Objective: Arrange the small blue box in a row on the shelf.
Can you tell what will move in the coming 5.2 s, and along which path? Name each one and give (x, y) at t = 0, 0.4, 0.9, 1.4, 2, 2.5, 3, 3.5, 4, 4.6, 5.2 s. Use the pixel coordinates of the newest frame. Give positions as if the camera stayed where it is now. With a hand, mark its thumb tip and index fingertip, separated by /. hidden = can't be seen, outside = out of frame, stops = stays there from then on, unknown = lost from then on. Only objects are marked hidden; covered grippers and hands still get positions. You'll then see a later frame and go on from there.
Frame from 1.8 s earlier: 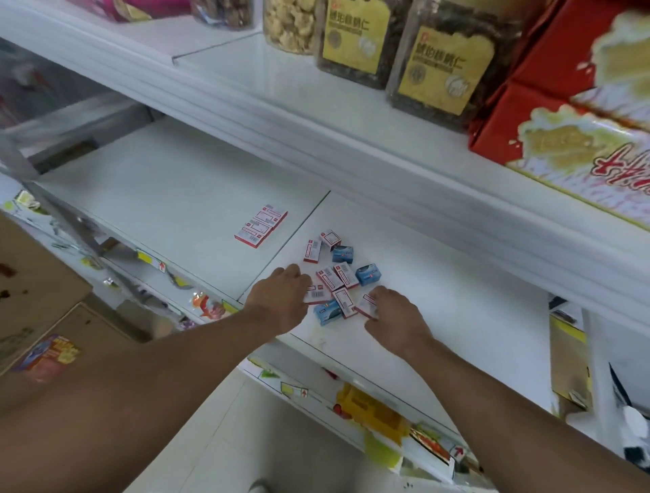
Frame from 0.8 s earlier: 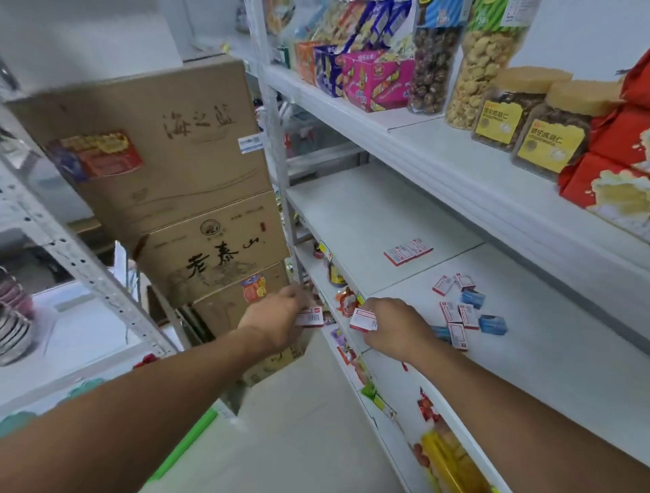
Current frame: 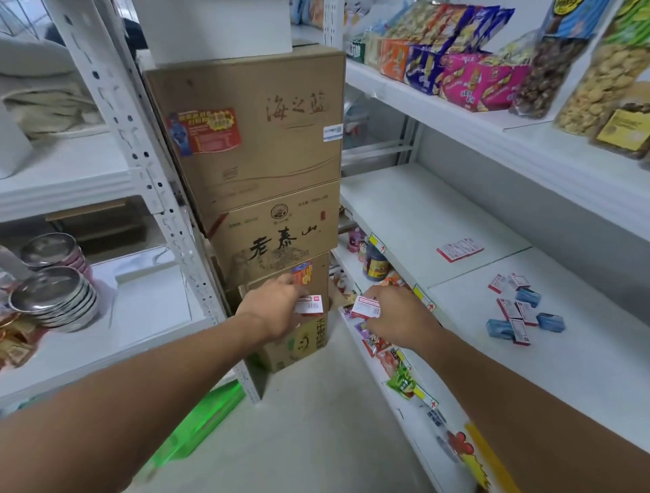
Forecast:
small red and white box: (309, 304) (320, 299) (328, 286) (310, 261) (331, 240) (366, 219) (402, 214) (425, 229) (431, 236) (436, 250) (433, 248)
small red and white box: (367, 307) (373, 300) (373, 288) (351, 268) (368, 253) (400, 237) (425, 235) (440, 249) (450, 257) (435, 265) (427, 257)
left hand: (306, 313)/(308, 290) (319, 308)/(321, 285) (323, 294)/(326, 274) (302, 272)/(310, 256) (326, 246)/(335, 237) (362, 224)/(367, 218) (395, 219)/(405, 216) (419, 235)/(433, 230) (425, 242)/(439, 235) (434, 257)/(447, 252) (411, 246)/(421, 244)
right hand: (369, 321)/(365, 308) (375, 307)/(372, 300) (374, 301)/(370, 289) (351, 279)/(352, 267) (364, 261)/(368, 244) (394, 248)/(399, 240) (424, 244)/(425, 233) (435, 258)/(442, 248) (445, 266)/(449, 257) (430, 273)/(436, 265) (424, 263)/(432, 255)

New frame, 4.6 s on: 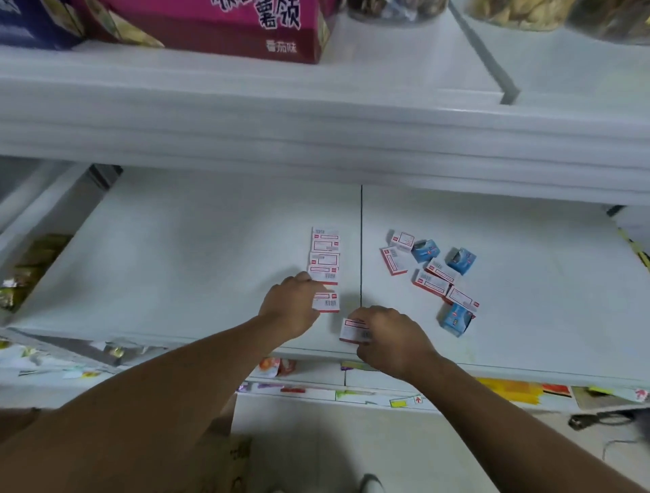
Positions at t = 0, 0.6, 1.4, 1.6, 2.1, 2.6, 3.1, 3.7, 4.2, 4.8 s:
small red and white box: (325, 301) (318, 302) (318, 302) (318, 302) (320, 293) (321, 278) (321, 266) stops
small red and white box: (355, 331) (331, 326) (315, 327) (316, 326) (318, 311) (321, 293) (320, 281) stops
small red and white box: (323, 274) (323, 274) (323, 274) (323, 274) (323, 274) (323, 264) (323, 253) stops
small red and white box: (324, 260) (324, 260) (324, 260) (324, 260) (324, 260) (324, 249) (325, 240) stops
small red and white box: (325, 246) (325, 246) (325, 246) (325, 246) (325, 246) (326, 236) (325, 227) stops
small red and white box: (326, 234) (326, 234) (326, 234) (326, 234) (326, 234) (326, 224) (326, 217) stops
left hand: (323, 305)/(326, 280) (282, 316)/(287, 299) (286, 335)/(282, 314) (287, 320)/(288, 309) (294, 292)/(296, 285) (301, 271)/(314, 268) (299, 261)/(311, 262) (317, 294)/(311, 277) (355, 306)/(345, 284) (410, 364)/(399, 336)
right hand: (359, 348)/(349, 324) (336, 338)/(326, 311) (328, 328)/(329, 316) (343, 323)/(342, 309) (337, 297)/(348, 288) (336, 270)/(343, 266) (338, 264)/(334, 258) (378, 293)/(378, 280) (425, 307)/(416, 292) (475, 373)/(465, 344)

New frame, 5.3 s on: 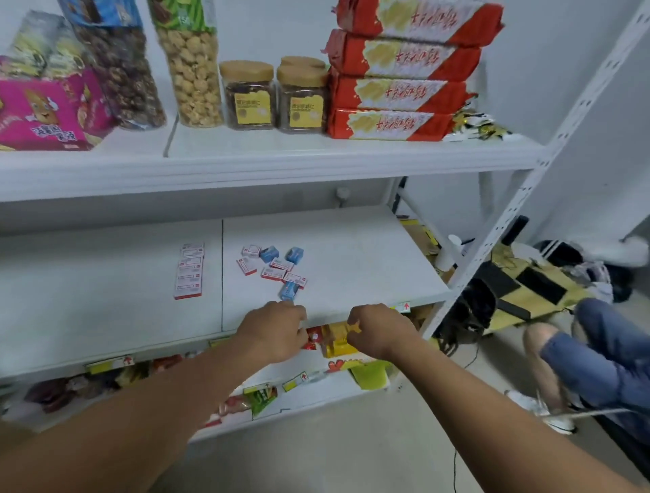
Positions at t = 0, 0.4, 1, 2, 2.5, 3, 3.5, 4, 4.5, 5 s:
small red and white box: (273, 273) (273, 273) (273, 273) (273, 273) (273, 273) (278, 273) (280, 277) (267, 275) (238, 320) (190, 373)
small red and white box: (296, 280) (296, 280) (296, 280) (296, 280) (296, 280) (295, 278) (310, 281) (310, 265) (281, 288) (249, 331)
left hand: (306, 325)/(305, 313) (376, 330)/(370, 324) (339, 345)/(329, 339) (292, 296)/(286, 290) (292, 307)/(285, 303) (270, 274)/(273, 262) (281, 277)/(277, 270) (268, 276)/(263, 265) (246, 328)/(235, 317) (191, 389)/(185, 376)
right hand: (346, 333)/(349, 320) (420, 338)/(414, 324) (396, 337)/(387, 327) (337, 291)/(329, 279) (318, 286)/(309, 268) (300, 282)/(297, 271) (315, 286)/(314, 277) (319, 265)/(312, 257) (293, 287)/(275, 275) (262, 339)/(245, 327)

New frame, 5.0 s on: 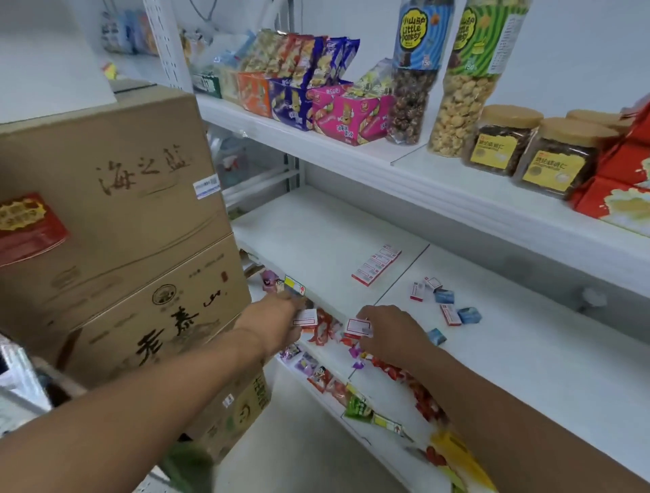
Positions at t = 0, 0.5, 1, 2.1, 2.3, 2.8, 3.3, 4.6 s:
small red and white box: (306, 317) (274, 333) (291, 308) (340, 282) (345, 281) (354, 284) (352, 280) (358, 281)
small red and white box: (359, 327) (331, 342) (343, 310) (364, 313) (360, 321) (363, 314) (346, 301) (352, 290)
left hand: (297, 325)/(301, 315) (267, 338)/(270, 326) (286, 312)/(290, 305) (335, 284)/(343, 274) (342, 283)/(353, 275) (349, 290)/(359, 278) (316, 286)/(322, 281) (343, 268)/(348, 271)
right hand: (360, 339)/(358, 321) (331, 356)/(330, 338) (338, 317)/(341, 302) (357, 314)/(361, 308) (356, 320)/(358, 315) (360, 312)/(365, 303) (344, 297)/(349, 288) (354, 280)/(363, 276)

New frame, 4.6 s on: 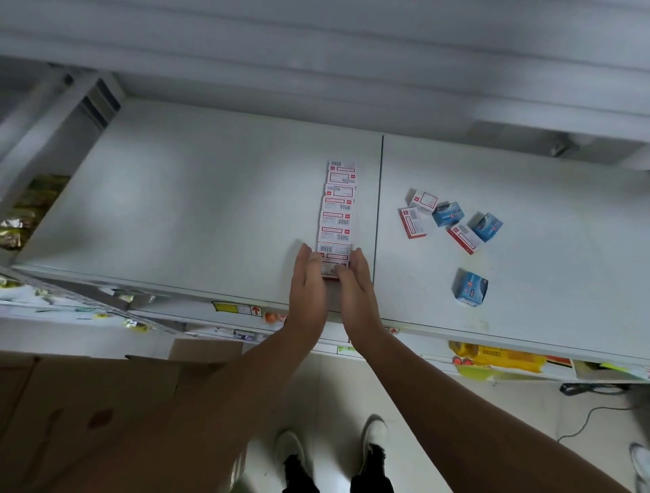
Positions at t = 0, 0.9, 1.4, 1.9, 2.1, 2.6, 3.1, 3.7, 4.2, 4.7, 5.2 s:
small red and white box: (336, 219) (336, 201) stops
small red and white box: (334, 234) (335, 215) stops
small red and white box: (334, 251) (333, 230) stops
small red and white box: (332, 268) (331, 247) stops
small red and white box: (412, 222) (412, 222) (412, 222) (412, 222) (412, 222) (412, 222) (412, 222) (412, 222) (414, 224) (403, 217) (415, 240)
small red and white box: (464, 237) (464, 237) (464, 237) (464, 237) (464, 237) (464, 237) (464, 237) (464, 237) (461, 238) (447, 233) (467, 245)
small red and white box: (338, 204) (338, 188) stops
small red and white box: (340, 191) (340, 176) stops
small red and white box: (341, 178) (341, 163) stops
small red and white box: (342, 167) (343, 153) stops
left hand: (313, 254)/(315, 246) (309, 250)/(306, 244) (359, 272)/(355, 250) (530, 320)/(511, 283) (622, 362)/(592, 325) outside (582, 353)/(558, 322) (503, 288)/(481, 269) (443, 236)/(418, 230) (428, 225)/(402, 216) (442, 256)/(420, 238)
right hand: (341, 265)/(345, 247) (365, 251)/(370, 241) (421, 287)/(423, 271) (598, 340)/(591, 309) outside outside outside (565, 281)/(545, 255) (492, 255)/(482, 243) (469, 242)/(473, 234) (500, 257)/(499, 245)

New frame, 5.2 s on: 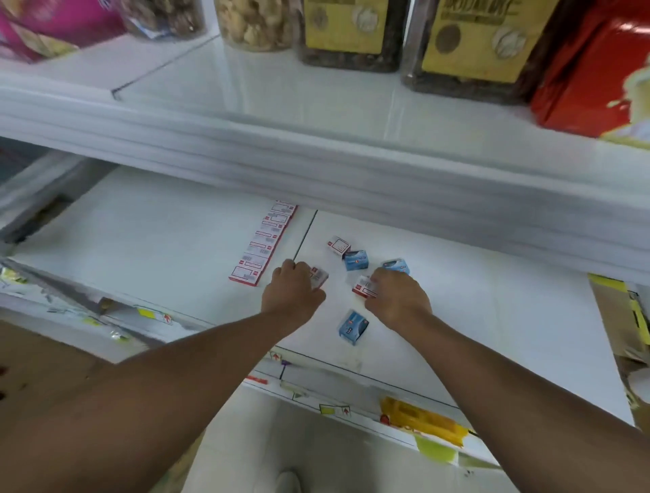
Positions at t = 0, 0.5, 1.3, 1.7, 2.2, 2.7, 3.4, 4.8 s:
small red and white box: (317, 278) (269, 318) outside outside outside outside (62, 394) (238, 301)
small red and white box: (365, 288) (318, 311) (112, 483) outside (45, 492) (44, 445) (125, 372) (257, 332)
left hand: (319, 290)/(307, 273) (269, 352)/(258, 319) outside outside outside outside outside (213, 302)/(223, 283)
right hand: (371, 298)/(375, 288) (333, 331)/(331, 308) outside outside outside outside (72, 433)/(73, 395) (232, 339)/(242, 321)

